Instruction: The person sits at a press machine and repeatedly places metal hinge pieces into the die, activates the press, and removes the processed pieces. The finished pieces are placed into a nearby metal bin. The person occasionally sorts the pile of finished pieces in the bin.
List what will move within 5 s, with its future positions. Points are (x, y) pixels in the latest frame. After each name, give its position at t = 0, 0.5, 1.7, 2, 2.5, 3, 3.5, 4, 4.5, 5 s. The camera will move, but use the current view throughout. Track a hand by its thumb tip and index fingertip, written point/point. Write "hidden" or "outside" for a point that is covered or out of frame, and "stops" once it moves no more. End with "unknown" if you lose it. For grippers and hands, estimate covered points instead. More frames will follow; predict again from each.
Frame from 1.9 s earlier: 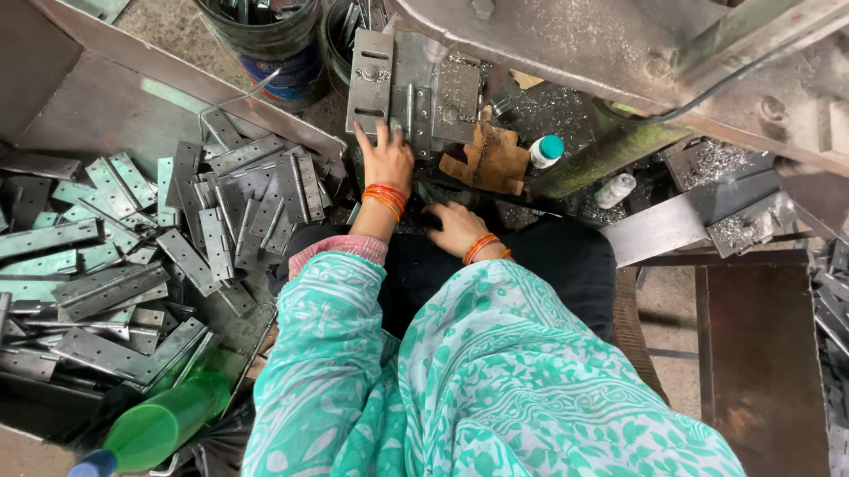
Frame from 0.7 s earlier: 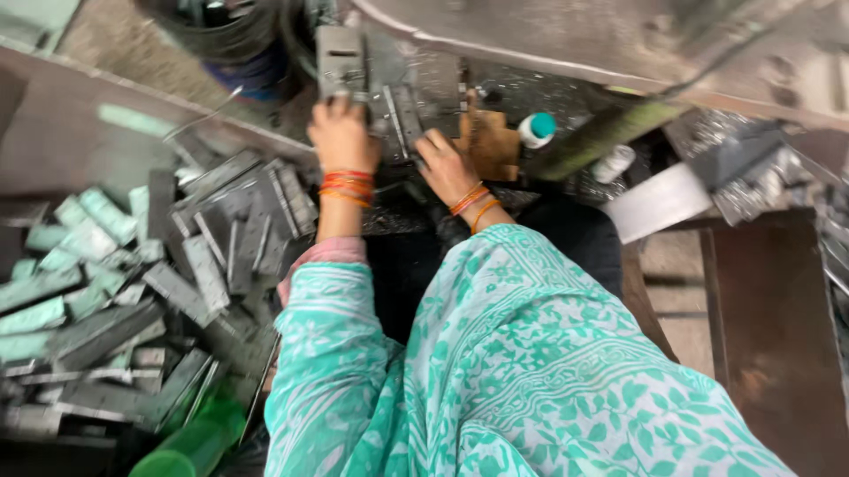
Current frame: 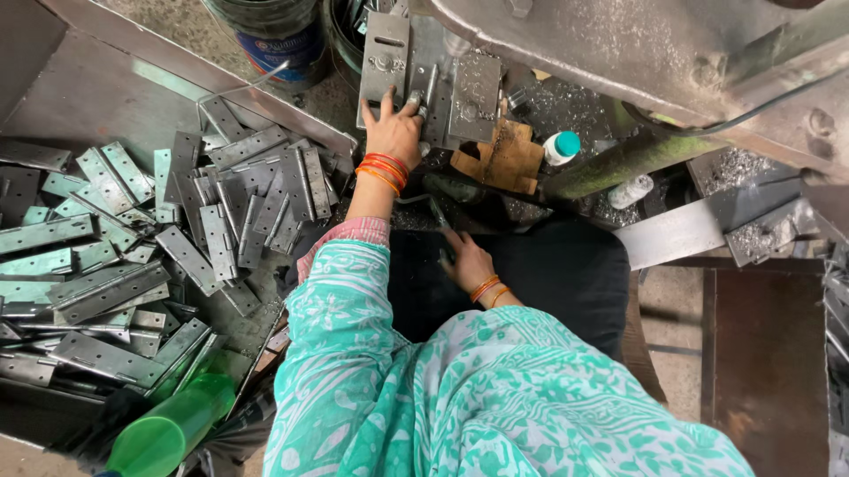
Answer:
steel hinge with holes: (430, 95) (423, 84) (430, 56) (437, 49) (430, 41) (428, 38) (425, 45) stops
steel hinge with holes: (306, 183) (306, 183) (306, 183) (306, 183) (306, 183) (306, 183) (306, 183) (306, 183) (299, 179) (273, 148)
bent press lever with black grip: (448, 245) (445, 225) (447, 230) (448, 218) (443, 228) (443, 247) (448, 235) (440, 244) (434, 222) (458, 208)
left hand: (409, 141)/(420, 123) (413, 128)/(413, 121) (426, 110)/(419, 101) (426, 97)/(416, 94) (422, 97)/(412, 91) (421, 103)/(413, 99) (416, 112)/(414, 112) (386, 123)/(378, 105) (313, 205)/(290, 184) (283, 163)/(257, 140)
right hand: (441, 259)/(443, 226) (445, 246)/(448, 216) (443, 250)/(442, 216) (447, 239)/(449, 209) (440, 241)/(443, 213) (439, 256)/(442, 232) (443, 247)/(443, 221) (434, 255)/(440, 221) (431, 237)/(434, 212) (449, 226)/(453, 202)

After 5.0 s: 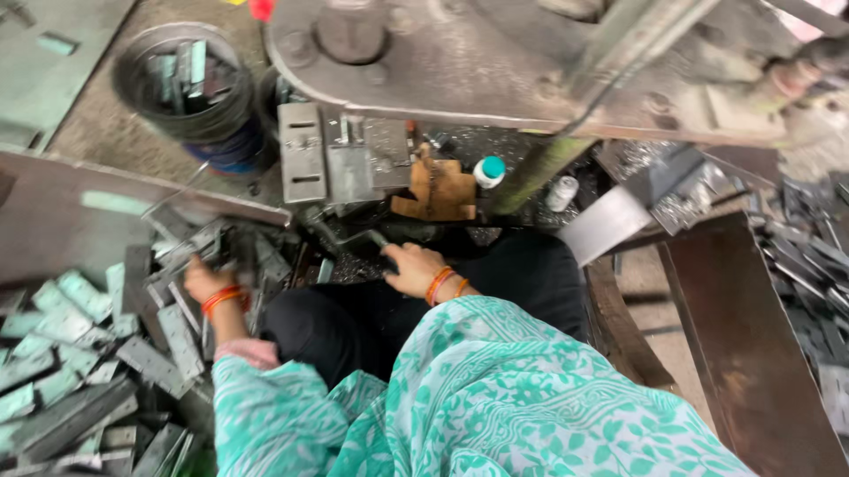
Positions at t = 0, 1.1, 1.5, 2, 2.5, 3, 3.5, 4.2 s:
steel hinge with holes: (212, 248) (341, 184) (331, 150) (320, 142) (319, 152) (341, 138) (333, 155) (328, 144)
bent press lever with black grip: (389, 257) (377, 268) (377, 266) (385, 298) (372, 277) (392, 278) (386, 272) (411, 271)
left hand: (224, 260)/(194, 245) (344, 218)/(338, 209) (345, 210)/(333, 192) (336, 204)/(327, 193) (322, 201)/(320, 199) (345, 171)/(338, 163) (336, 206)/(330, 193) (336, 201)/(325, 183)
right hand: (387, 276)/(386, 253) (374, 285)/(374, 259) (375, 285)/(377, 259) (377, 310)/(372, 287) (372, 292)/(369, 266) (391, 296)/(388, 266) (389, 296)/(383, 267) (421, 288)/(419, 253)

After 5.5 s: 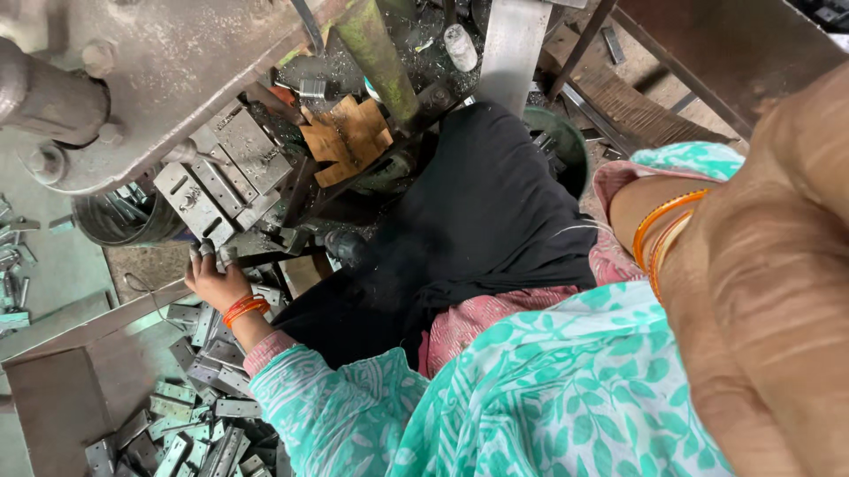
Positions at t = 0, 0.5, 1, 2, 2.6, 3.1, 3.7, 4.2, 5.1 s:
bent press lever with black grip: (344, 246) (344, 246) (344, 246) (344, 246) (344, 246) (336, 249) (335, 245) (330, 253) (335, 271)
left hand: (230, 255)/(210, 244) (234, 254)/(211, 247) (231, 256)/(211, 250) (222, 257)/(198, 249) (223, 258)/(200, 255) (227, 263)/(204, 257) (232, 259)/(209, 254) (239, 250)/(217, 247) (251, 232)/(248, 224)

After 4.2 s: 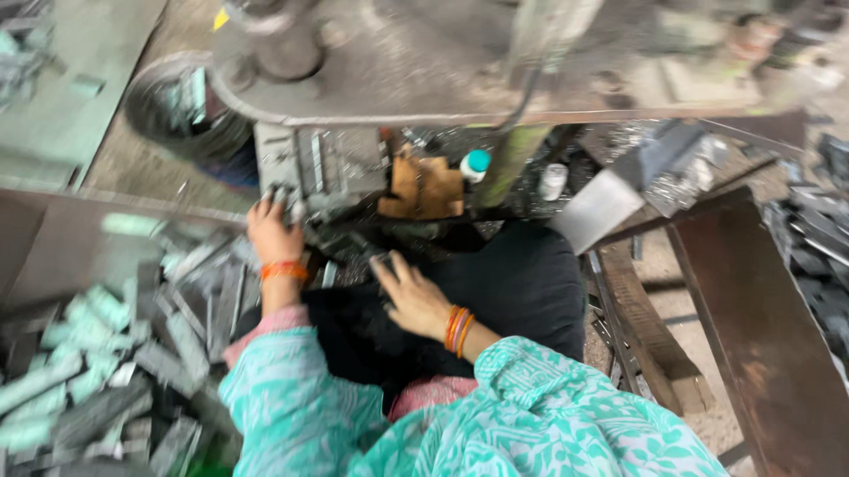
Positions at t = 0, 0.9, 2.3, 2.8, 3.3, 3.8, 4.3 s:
bent press lever with black grip: (379, 265) (371, 279) (365, 268) (384, 295) (375, 289) (383, 284) (375, 269)
left hand: (297, 210)/(283, 195) (311, 201)/(312, 192) (307, 202)/(309, 191) (311, 198)/(311, 192) (301, 185)/(303, 172) (310, 170)/(303, 161) (311, 192)/(303, 185)
right hand: (391, 309)/(376, 256) (367, 302)/(367, 251) (360, 288)/(363, 244) (379, 317)/(380, 276) (372, 311)/(371, 270) (386, 306)/(385, 263) (371, 287)/(375, 246)

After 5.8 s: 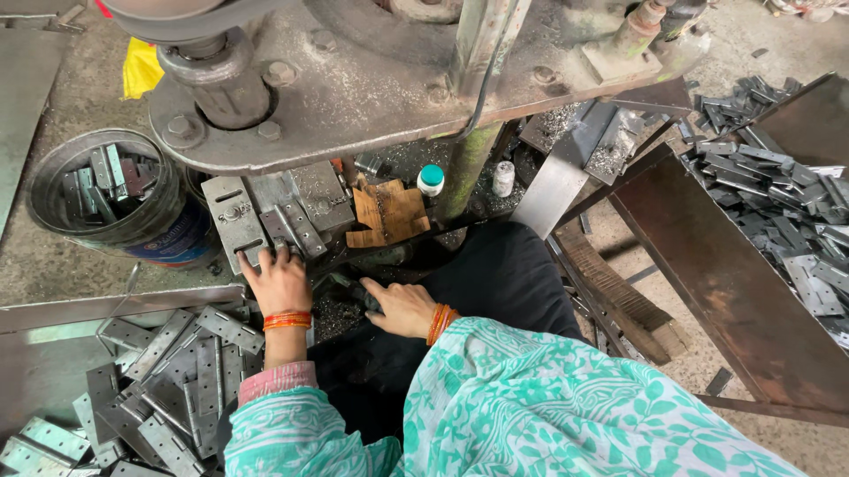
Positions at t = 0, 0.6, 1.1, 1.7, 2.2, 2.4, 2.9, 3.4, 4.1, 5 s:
steel hinge with holes: (293, 231) (311, 247) (302, 236) (280, 223) (291, 221) (297, 217) (280, 213) (273, 207) (272, 206) (278, 200)
bent press lever with black grip: (367, 298) (377, 301) (377, 301) (368, 300) (360, 299) (360, 294) (380, 316) (363, 302) (362, 305) (383, 323)
left hand: (294, 268)/(294, 260) (280, 258)/(272, 255) (254, 256)/(231, 241) (293, 280)/(279, 255) (296, 272)/(294, 257) (300, 265)/(301, 244) (286, 264)/(283, 242) (282, 235)/(277, 233) (288, 238)/(282, 238) (295, 232)/(289, 223)
right hand: (369, 315)/(364, 276) (348, 257)/(347, 215) (335, 249)/(322, 232) (313, 272)/(288, 245) (355, 324)/(351, 283) (357, 314)/(353, 272) (381, 339)/(367, 297) (365, 323)/(354, 290) (362, 326)/(355, 296) (382, 336)/(370, 305)

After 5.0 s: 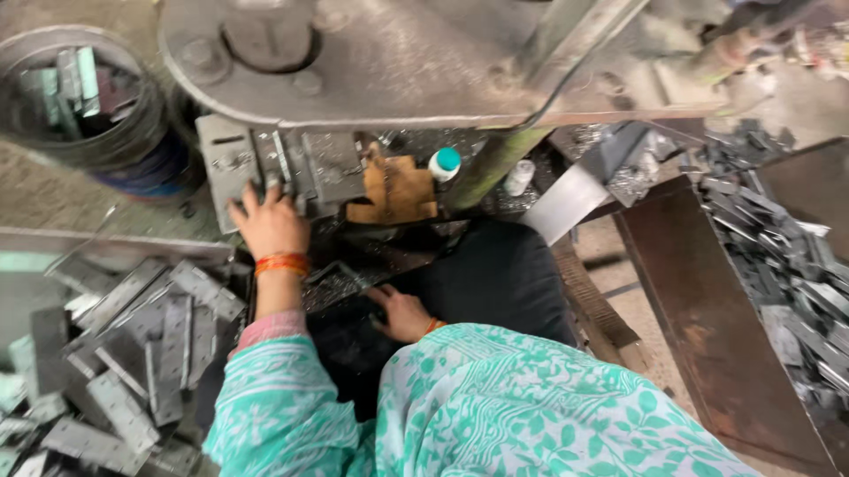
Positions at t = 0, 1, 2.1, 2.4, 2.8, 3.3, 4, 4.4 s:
bent press lever with black grip: (378, 305) (373, 297) (366, 293) (372, 296) (376, 302) (368, 296) (375, 307) (366, 282)
left hand: (298, 197)/(291, 186) (298, 199)/(288, 194) (290, 183)/(284, 186) (291, 182)/(282, 174) (277, 187)/(271, 182) (283, 189)/(279, 187) (286, 182)/(281, 176) (247, 194)/(228, 180)

